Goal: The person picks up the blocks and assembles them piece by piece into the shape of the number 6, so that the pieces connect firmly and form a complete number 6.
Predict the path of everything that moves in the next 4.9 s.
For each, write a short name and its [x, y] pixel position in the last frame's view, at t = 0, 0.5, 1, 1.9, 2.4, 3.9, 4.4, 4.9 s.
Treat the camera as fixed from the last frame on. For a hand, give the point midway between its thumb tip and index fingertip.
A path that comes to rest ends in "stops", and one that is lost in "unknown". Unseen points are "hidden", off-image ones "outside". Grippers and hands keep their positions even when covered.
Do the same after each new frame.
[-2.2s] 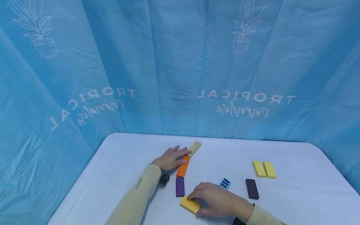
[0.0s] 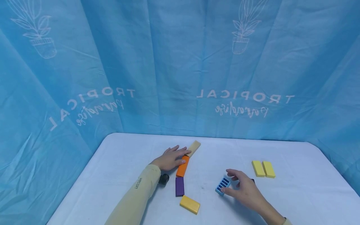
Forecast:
light blue block with dark slots: [223, 186] [223, 186] [223, 186] [223, 185] [222, 189] [212, 203] stops
right hand: [218, 179] [218, 183] [217, 186] [216, 185] [216, 188] [207, 204] stops

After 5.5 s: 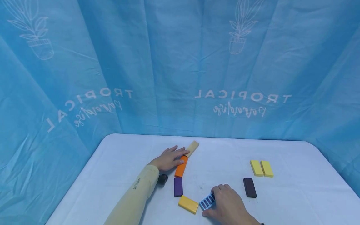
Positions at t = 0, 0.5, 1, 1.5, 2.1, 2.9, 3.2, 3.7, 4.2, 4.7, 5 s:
right hand: [204, 204] [203, 203] [203, 204] [203, 204] [204, 201] [224, 188] [231, 185] [239, 181] [243, 181] [243, 184] [242, 185]

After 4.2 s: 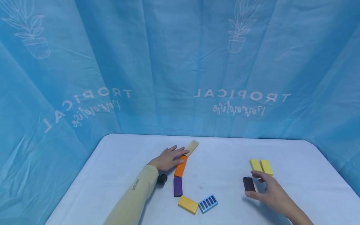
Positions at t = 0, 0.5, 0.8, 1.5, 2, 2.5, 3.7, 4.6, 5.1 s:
dark brown block: [249, 186] [249, 186] [249, 186] [249, 186] [249, 186] [247, 184] [231, 184] [225, 187] [223, 188]
right hand: [243, 180] [243, 183] [242, 184] [241, 184] [242, 184] [239, 182] [224, 183] [218, 186] [216, 188]

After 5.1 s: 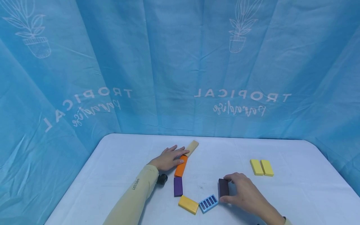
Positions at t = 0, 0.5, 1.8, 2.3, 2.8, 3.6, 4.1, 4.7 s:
dark brown block: [223, 188] [223, 191] [223, 193] [222, 190] [221, 190] [219, 187] [218, 186] [216, 186]

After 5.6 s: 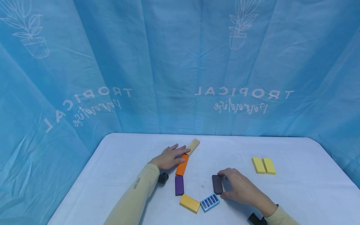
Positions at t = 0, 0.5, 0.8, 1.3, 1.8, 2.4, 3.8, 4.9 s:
pale yellow block: [259, 165] [259, 165] [259, 165] [259, 165] [259, 165] [258, 164] [252, 162] [228, 163]
right hand: [214, 185] [220, 180] [232, 168] [243, 160] [247, 159] [249, 162] [243, 161] [222, 162]

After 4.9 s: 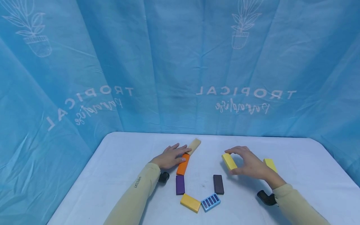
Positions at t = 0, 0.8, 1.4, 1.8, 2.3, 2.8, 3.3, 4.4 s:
pale yellow block: [229, 162] [217, 163] [212, 164] [209, 164] [209, 165] stops
right hand: [223, 162] [211, 162] [205, 163] [202, 163] [202, 164] [201, 165] [201, 164] [203, 162]

